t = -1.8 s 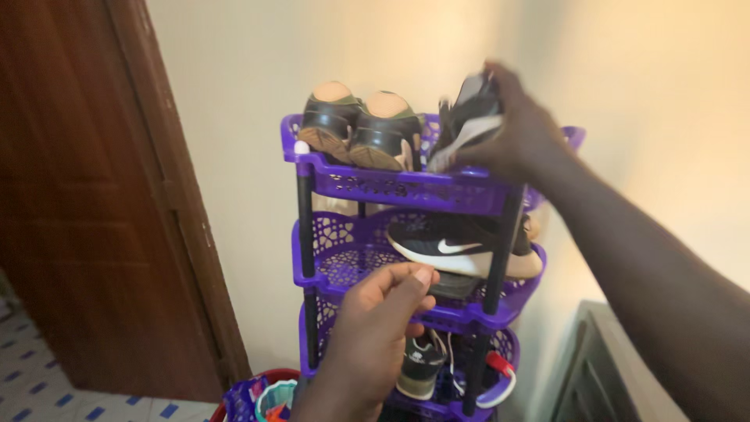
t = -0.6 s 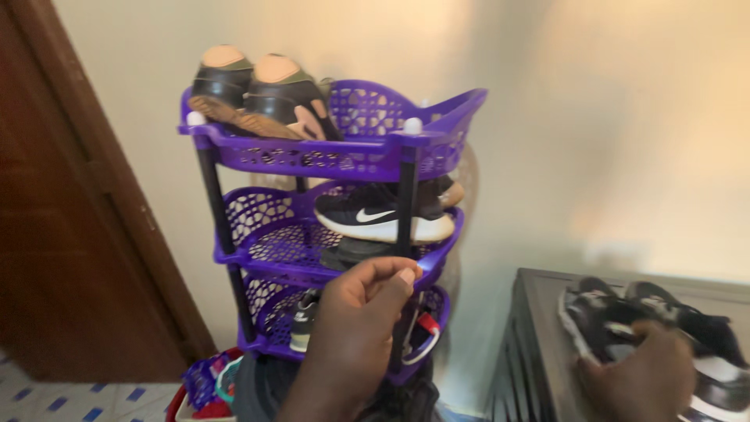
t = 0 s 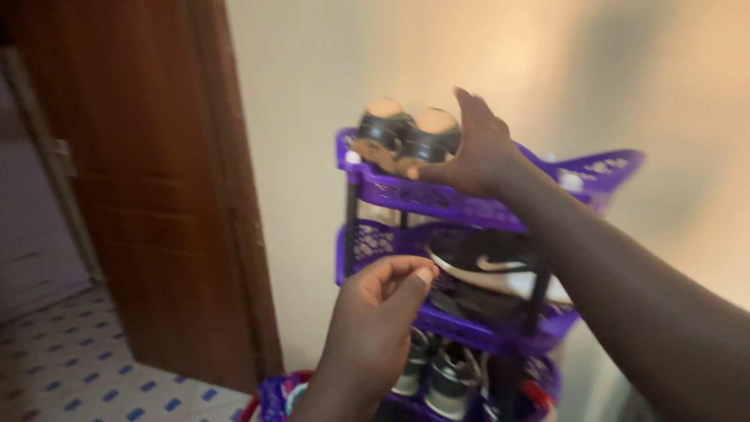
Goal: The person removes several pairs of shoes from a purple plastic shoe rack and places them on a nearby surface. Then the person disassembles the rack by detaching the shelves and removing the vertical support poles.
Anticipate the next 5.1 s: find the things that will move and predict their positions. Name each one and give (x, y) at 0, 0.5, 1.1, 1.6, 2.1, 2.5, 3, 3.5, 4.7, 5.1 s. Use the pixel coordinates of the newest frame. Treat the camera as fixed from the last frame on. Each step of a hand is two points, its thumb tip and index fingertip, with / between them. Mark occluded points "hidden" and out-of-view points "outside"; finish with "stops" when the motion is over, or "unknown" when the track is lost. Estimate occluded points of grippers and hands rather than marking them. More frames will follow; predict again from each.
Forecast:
green sneaker with beige heel: (431, 141) (451, 125) outside outside outside outside stops
green sneaker with beige heel: (381, 134) (381, 134) (381, 134) (381, 134) (381, 134) (381, 134) (381, 134) (383, 124) outside outside
left hand: (421, 277)/(433, 273) (412, 268)/(425, 266) (708, 374)/(700, 362) outside outside outside (539, 282)/(539, 276) (390, 280)/(397, 274) outside outside
right hand: (409, 175)/(463, 89) (424, 162)/(475, 86) outside outside outside outside (569, 256)/(572, 221) (356, 140)/(401, 94) outside outside

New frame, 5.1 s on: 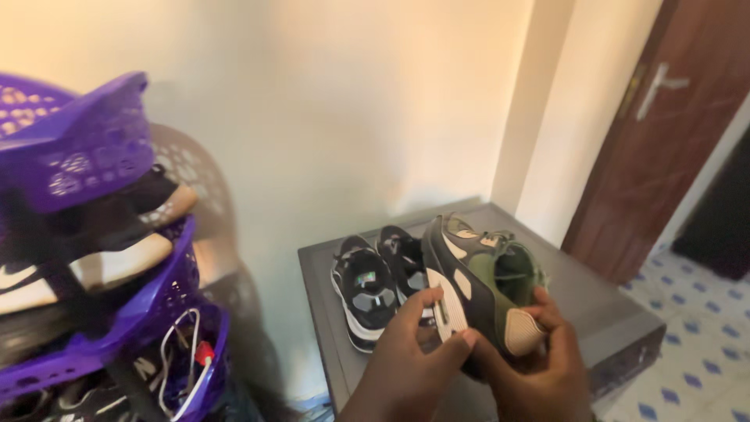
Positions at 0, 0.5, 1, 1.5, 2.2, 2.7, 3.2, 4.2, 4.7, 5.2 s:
green sneaker with beige heel: (483, 287) (489, 280) (474, 281) (469, 273) stops
black Nike sneaker with white sole: (76, 260) (76, 260) (76, 260) (76, 260) (90, 250) (163, 237) (345, 310) (397, 359) stops
black Nike sneaker with worn sole: (135, 209) (135, 209) (135, 209) (135, 209) (135, 209) (135, 209) (135, 209) (135, 209) (135, 209) (92, 230)
left hand: (470, 333)/(448, 295) (491, 334)/(466, 312) (427, 340)/(415, 325) (165, 355)/(169, 326) (118, 289)/(25, 260) (124, 277)/outside (273, 350)/(238, 331) (360, 396)/(306, 383) (200, 322)/(167, 316) (136, 297)/(135, 298)
right hand: (480, 336)/(527, 302) (477, 323)/(527, 266) (460, 315)/(474, 279) (200, 307)/(219, 255) (147, 271)/(175, 210) (203, 270)/(230, 198) (395, 354)/(410, 279) (444, 393)/(447, 314) (262, 240)/(278, 206) (160, 203)/(182, 175)

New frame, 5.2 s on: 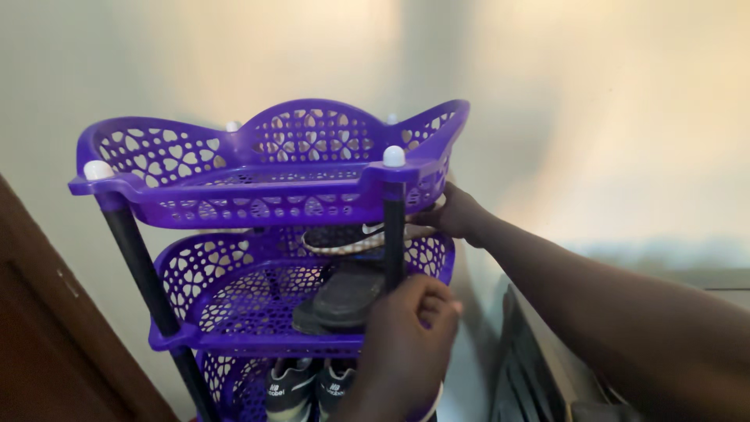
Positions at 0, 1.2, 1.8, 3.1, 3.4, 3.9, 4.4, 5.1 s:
black Nike sneaker with worn sole: (369, 232) (388, 238) (440, 259) (710, 380) (693, 383) (684, 412) (675, 409) (675, 409)
left hand: (456, 309)/(450, 310) (467, 329)/(442, 296) (461, 335)/(447, 291) (581, 371)/(550, 370) (570, 377)/(533, 366) (561, 417)/(532, 396) (564, 410)/(538, 380) (286, 295)/(286, 296)
right hand: (415, 218)/(425, 195) (420, 242)/(430, 203) (481, 269)/(498, 228) outside outside outside outside (372, 394)/(387, 351)

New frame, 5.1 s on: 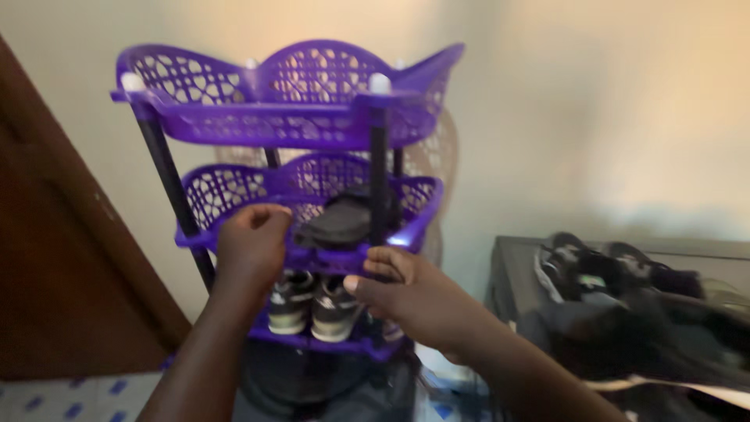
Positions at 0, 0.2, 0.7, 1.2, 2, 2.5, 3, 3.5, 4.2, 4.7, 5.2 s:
pair of black and blue slides: (346, 219) (346, 219) (328, 215) (311, 209) (407, 326) outside outside outside outside outside outside
left hand: (286, 210)/(287, 213) (309, 203)/(301, 218) (347, 200)/(354, 223) (301, 194)/(316, 210) (361, 387)/(364, 361) outside outside outside outside outside outside
right hand: (346, 281)/(368, 262) (317, 244)/(350, 223) (315, 221)/(325, 225) (323, 227)/(336, 221) outside outside outside outside outside outside outside

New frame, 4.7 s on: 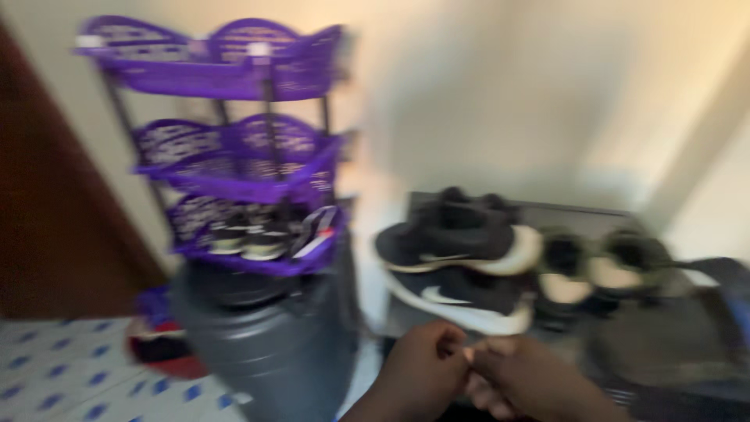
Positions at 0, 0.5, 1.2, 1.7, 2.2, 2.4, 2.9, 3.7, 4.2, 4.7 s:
black NB sneaker: (268, 234) (268, 234) (283, 233) (298, 241) (282, 258) (290, 270) (303, 292) (375, 309) (520, 211) (587, 170)
black NB sneaker: (230, 231) (230, 231) (230, 231) (243, 229) (243, 223) (250, 225) (272, 230) (227, 217) (321, 90) (470, 123)
left hand: (471, 356)/(462, 358) (234, 330)/(231, 332) (235, 246)/(228, 238) (242, 258)/(246, 226) (239, 263)/(239, 224) (239, 275)/(242, 231) (244, 231)/(250, 222) (220, 212)/(225, 200) (311, 77)/(300, 60) (474, 107)/(463, 97)
right hand: (472, 359)/(464, 362) (234, 340)/(244, 341) (254, 236)/(277, 215) (264, 230)/(285, 213) (215, 245)/(240, 225) (210, 240)/(235, 230) (237, 267)/(261, 261) (276, 241)/(312, 237) (385, 135)/(440, 126) (489, 112)/(524, 126)

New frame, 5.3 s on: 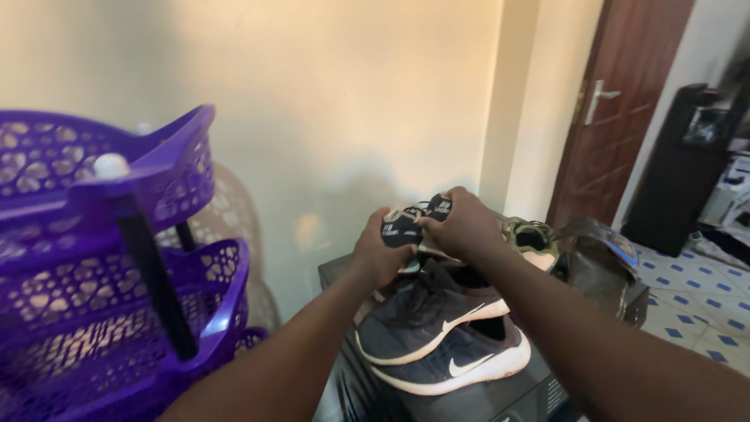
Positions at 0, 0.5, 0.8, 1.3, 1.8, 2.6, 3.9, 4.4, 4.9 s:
black NB sneaker: (437, 219) (423, 232) stops
red immersion heater with white cord: (259, 371) (259, 371) (259, 371) (256, 381) (258, 390) (271, 397) (279, 410) outside outside
left hand: (415, 250)/(388, 212) (354, 324)/(363, 311) outside outside outside/(215, 417) outside/(234, 418) (261, 404)/(258, 388) (244, 412)/(237, 397) outside
right hand: (422, 222)/(448, 198) (357, 232)/(369, 232) (269, 354)/(293, 368) (235, 356)/(245, 346) (224, 353)/(232, 359) (223, 340)/(227, 345) outside/(259, 395) outside outside

